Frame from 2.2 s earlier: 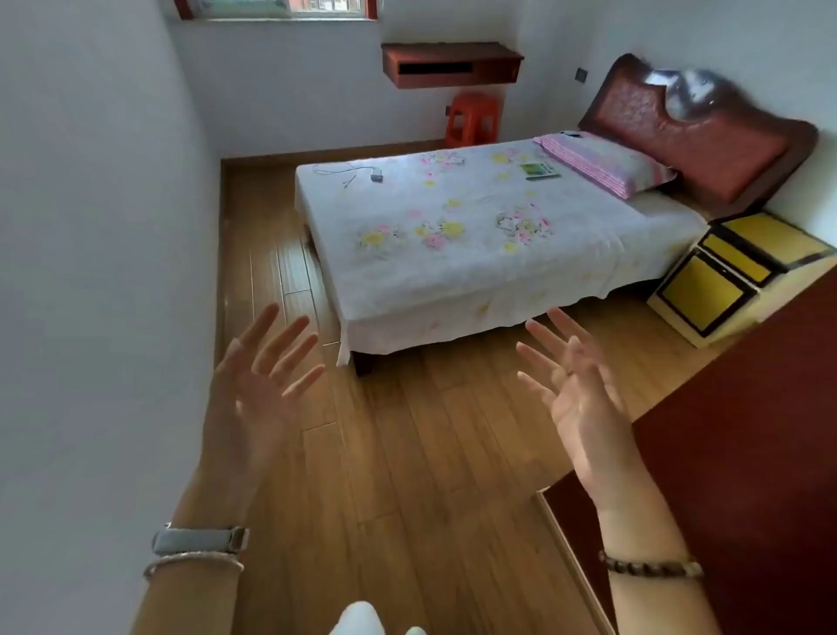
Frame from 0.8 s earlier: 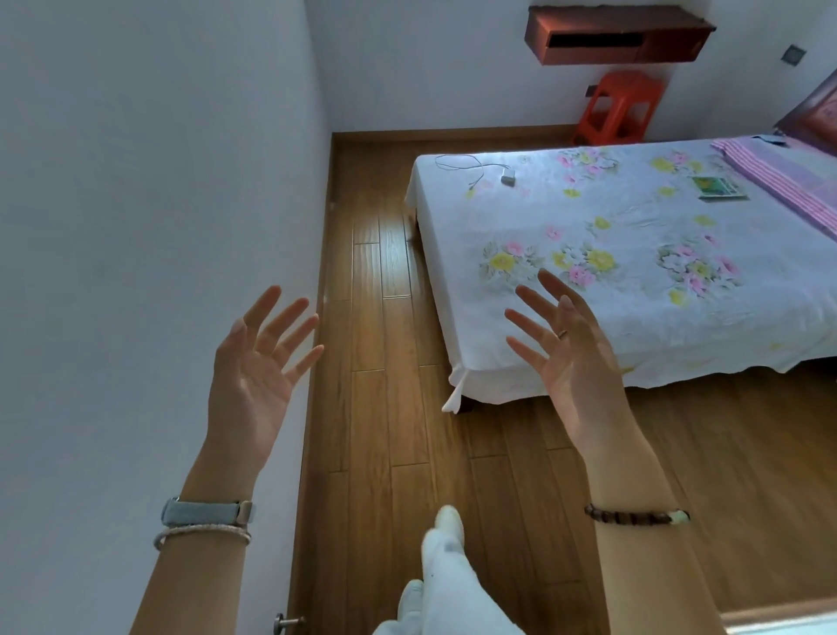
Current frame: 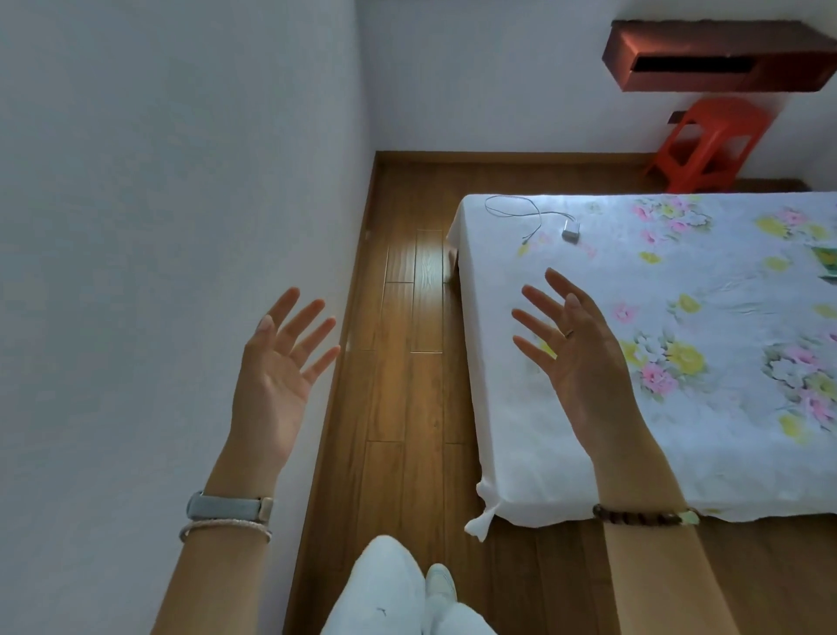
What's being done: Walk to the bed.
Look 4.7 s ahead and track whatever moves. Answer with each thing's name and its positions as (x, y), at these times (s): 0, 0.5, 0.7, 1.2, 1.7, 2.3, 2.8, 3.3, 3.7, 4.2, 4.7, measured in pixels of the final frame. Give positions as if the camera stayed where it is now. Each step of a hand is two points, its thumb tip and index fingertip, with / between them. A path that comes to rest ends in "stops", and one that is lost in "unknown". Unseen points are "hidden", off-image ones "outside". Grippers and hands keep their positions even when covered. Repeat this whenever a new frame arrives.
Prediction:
left hand: (269, 319)/(301, 288) (286, 169)/(309, 160) (296, 133)/(317, 128) (336, 81)/(351, 81) (367, 28)/(378, 29) outside outside outside outside outside outside
right hand: (566, 294)/(544, 269) (487, 169)/(480, 162) (471, 139)/(467, 134) (484, 91)/(480, 90) (494, 35)/(489, 38) (483, 10)/(479, 8) outside outside outside outside outside

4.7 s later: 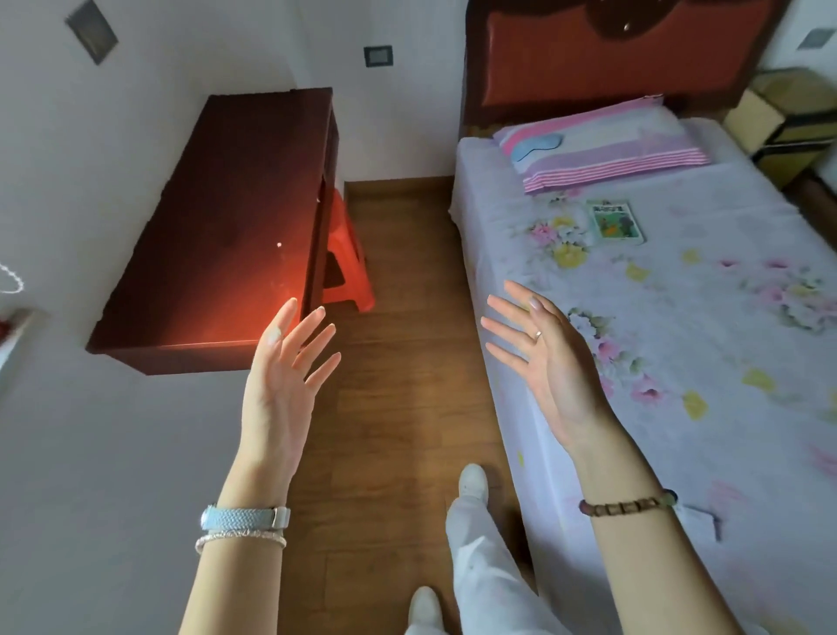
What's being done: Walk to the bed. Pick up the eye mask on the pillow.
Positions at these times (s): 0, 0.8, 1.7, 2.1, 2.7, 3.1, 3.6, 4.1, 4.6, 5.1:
blue eye mask: (536, 145) (536, 145) (536, 145) (536, 145) (536, 145) (534, 143) (530, 148) (541, 103) (574, 50) (574, 55)
left hand: (290, 329)/(298, 295) (399, 116)/(411, 110) (424, 21)/(437, 27) (473, 0)/(484, 5) (525, 93)/(524, 94) (518, 142)/(513, 139) (516, 144)/(516, 141) (524, 101)/(526, 98) (567, 48)/(577, 68) (570, 42)/(583, 64)
right hand: (529, 300)/(503, 282) (585, 126)/(568, 121) (559, 48)/(554, 45) (576, 16)/(572, 14) (572, 85)/(577, 86) (552, 131)/(560, 128) (552, 137)/(557, 138) (565, 92)/(562, 92) (586, 20)/(583, 16) (586, 27)/(585, 21)

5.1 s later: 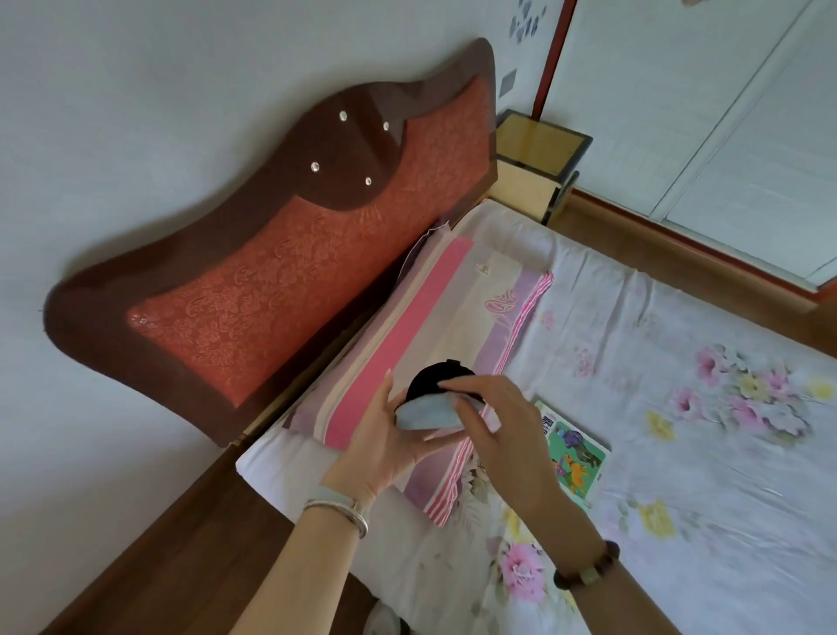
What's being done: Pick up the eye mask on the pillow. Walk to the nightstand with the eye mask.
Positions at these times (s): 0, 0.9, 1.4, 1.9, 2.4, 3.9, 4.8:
blue eye mask: (435, 403) (462, 408) (491, 430) (587, 544) outside hidden hidden
left hand: (397, 369)/(444, 381) (455, 404)/(449, 389) (481, 416)/(481, 399) (560, 514)/(566, 493) outside unknown
right hand: (460, 398)/(445, 384) (497, 405)/(501, 402) (529, 419)/(510, 411) (653, 573)/(638, 545) outside unknown

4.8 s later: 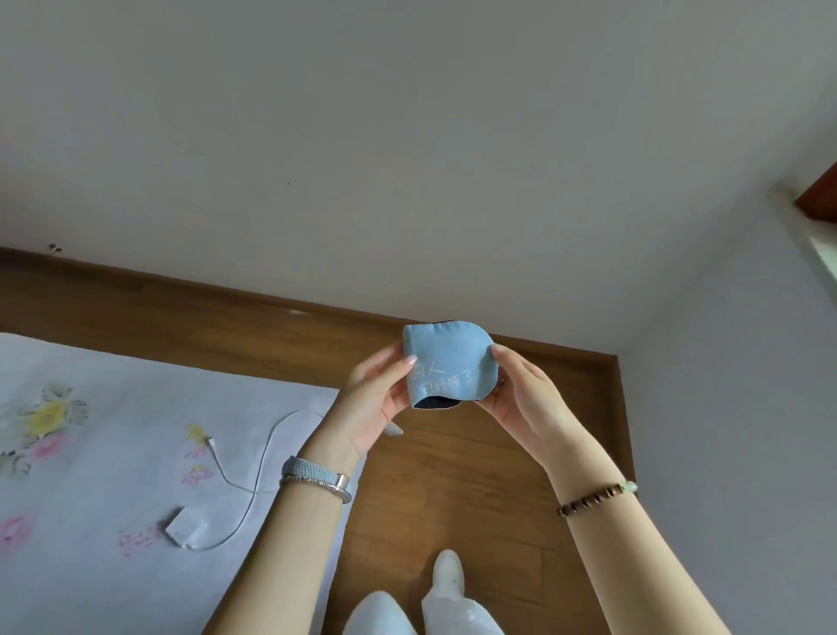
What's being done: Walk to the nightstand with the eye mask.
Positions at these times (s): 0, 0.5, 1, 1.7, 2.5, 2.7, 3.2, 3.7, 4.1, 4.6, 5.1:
blue eye mask: (449, 363) (409, 265) (336, 174) (257, 127) (109, 138) (52, 131) outside outside outside outside outside
left hand: (414, 360)/(419, 344) (382, 263)/(383, 249) (309, 174)/(311, 167) (236, 129)/(230, 125) (85, 142)/(72, 136) (25, 135)/(11, 127) outside outside outside outside outside
right hand: (491, 347)/(469, 347) (441, 248)/(424, 254) (362, 161)/(348, 166) (271, 110)/(263, 120) (117, 121)/(112, 134) (63, 114)/(58, 126) outside outside outside outside outside

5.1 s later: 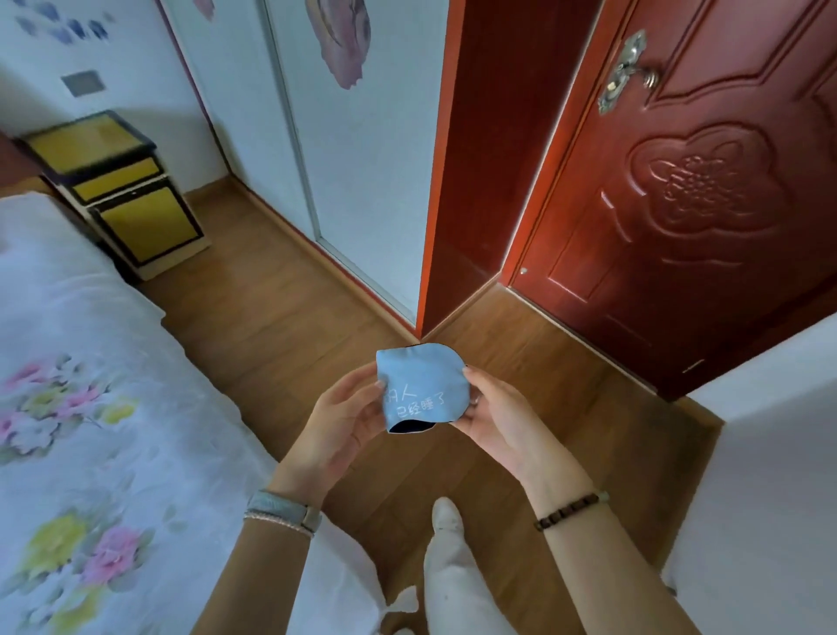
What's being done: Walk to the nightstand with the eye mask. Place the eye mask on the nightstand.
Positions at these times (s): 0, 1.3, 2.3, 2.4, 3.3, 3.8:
blue eye mask: (422, 386) (207, 160) (94, 67) (80, 62) (34, 71) (52, 123)
left hand: (379, 382)/(389, 366) (174, 168)/(181, 158) (72, 72)/(76, 75) (59, 65)/(63, 68) (13, 77)/(15, 83) (36, 128)/(35, 134)
right hand: (458, 372)/(446, 365) (227, 141)/(215, 148) (103, 49)/(100, 58) (91, 46)/(87, 54) (37, 53)/(41, 65) (54, 109)/(62, 120)

